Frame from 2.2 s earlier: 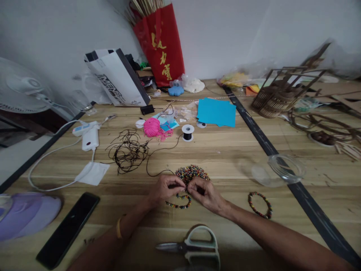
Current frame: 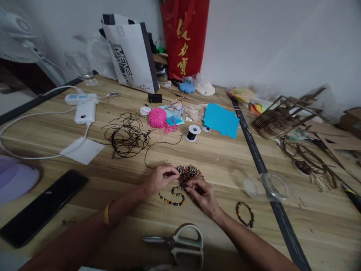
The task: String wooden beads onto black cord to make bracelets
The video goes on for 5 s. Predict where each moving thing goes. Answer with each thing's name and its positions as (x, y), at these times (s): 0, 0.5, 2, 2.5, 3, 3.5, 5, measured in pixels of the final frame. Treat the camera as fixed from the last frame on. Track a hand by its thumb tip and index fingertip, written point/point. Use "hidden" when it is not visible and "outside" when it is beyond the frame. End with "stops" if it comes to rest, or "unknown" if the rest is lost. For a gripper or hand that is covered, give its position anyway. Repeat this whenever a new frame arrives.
left hand: (178, 176)/(179, 178) (176, 177)/(178, 179) (185, 183)/(187, 183) (186, 184)/(188, 184) (186, 185)/(188, 185) (187, 186)/(188, 186) (190, 186)/(187, 187)

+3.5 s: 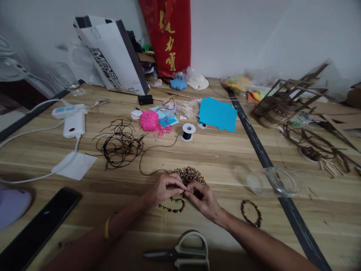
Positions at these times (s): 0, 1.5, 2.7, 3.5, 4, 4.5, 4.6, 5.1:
black cord strung with colorful wooden beads: (176, 205) (175, 207) (174, 206) (172, 186) (172, 179) (173, 177) (173, 177) (173, 173)
left hand: (185, 191)/(187, 191) (187, 193)/(184, 194) (157, 191)/(157, 198) (168, 177)/(167, 171) (180, 171)/(180, 164) (180, 166)/(178, 163) (179, 166)/(177, 162) (174, 159)/(173, 157)
right hand: (185, 192)/(187, 196) (185, 200)/(183, 195) (183, 200)/(183, 203) (182, 196)/(183, 199) (175, 177)/(173, 177) (174, 179)/(174, 176) (173, 180)/(175, 179) (173, 179)/(177, 180)

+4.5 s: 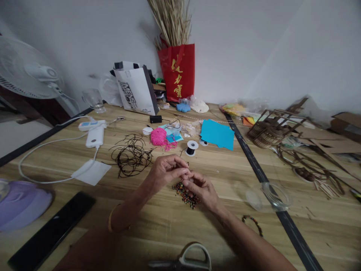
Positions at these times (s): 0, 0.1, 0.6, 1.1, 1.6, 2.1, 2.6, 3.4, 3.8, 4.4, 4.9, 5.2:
black cord strung with colorful wooden beads: (183, 181) (183, 181) (183, 179) (183, 179) (190, 176) (190, 177) (190, 178) (188, 177) (190, 177) (190, 177) (195, 176) (194, 175)
left hand: (190, 171)/(187, 170) (189, 171)/(187, 169) (185, 166)/(183, 165) (185, 166)/(183, 164) (192, 176)/(187, 176) (194, 178)/(190, 176) (191, 178)/(189, 178) (189, 172)/(186, 173) (191, 174)/(188, 176) (191, 176)/(190, 177) (194, 176)/(192, 180) (192, 174)/(189, 175)
right hand: (184, 183)/(183, 183) (184, 183)/(183, 185) (183, 183)/(185, 186) (182, 185)/(184, 188) (191, 173)/(192, 177) (192, 174)/(194, 176) (191, 173)/(193, 177) (192, 172)/(193, 175) (191, 172)/(190, 171) (191, 172)/(192, 175) (200, 167)/(200, 171) (199, 166)/(199, 170)

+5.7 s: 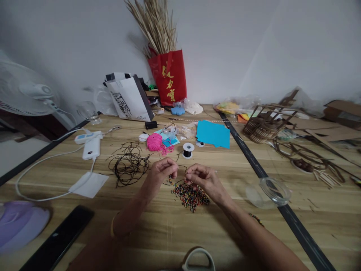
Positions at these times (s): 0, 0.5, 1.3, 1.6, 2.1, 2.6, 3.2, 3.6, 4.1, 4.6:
left hand: (178, 166)/(176, 171) (185, 176)/(184, 178) (188, 181)/(183, 183) (188, 185)/(182, 186) (187, 182)/(186, 183) (187, 179)/(187, 178) (185, 178)/(183, 179) (181, 177)/(182, 179) (184, 180)/(184, 182) (184, 182)/(185, 185)
right hand: (186, 176)/(187, 177) (185, 176)/(184, 171) (186, 180)/(186, 178) (186, 184)/(188, 184) (187, 177)/(189, 180) (188, 173)/(190, 175) (185, 180)/(188, 172) (186, 180)/(183, 182) (188, 181)/(184, 184) (187, 181)/(187, 185)

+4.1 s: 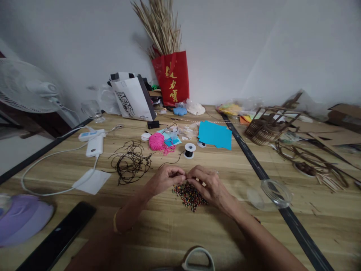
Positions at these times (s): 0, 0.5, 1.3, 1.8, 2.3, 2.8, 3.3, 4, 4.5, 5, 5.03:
left hand: (186, 179)/(186, 181) (186, 182)/(186, 184) (190, 188)/(187, 186) (193, 191)/(187, 187) (190, 179)/(186, 181) (189, 176)/(185, 177) stops

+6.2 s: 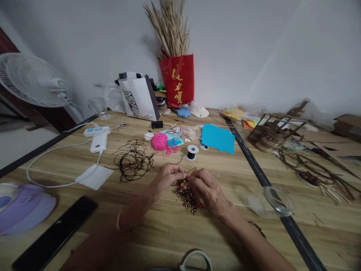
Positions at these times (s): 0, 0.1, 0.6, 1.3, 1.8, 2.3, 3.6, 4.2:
black cord strung with colorful wooden beads: (184, 183) (184, 183) (185, 183) (188, 180) stops
left hand: (190, 176)/(185, 178) (190, 176)/(185, 178) (191, 177)/(185, 177) (182, 179)/(189, 176) (186, 176)/(187, 178) (190, 179)/(190, 181) stops
right hand: (193, 184)/(184, 183) (193, 184)/(184, 183) (191, 183)/(186, 182) (193, 187)/(193, 187) (194, 181)/(193, 179) (193, 180)/(191, 179) (194, 176)/(192, 179) (192, 179)/(191, 181)

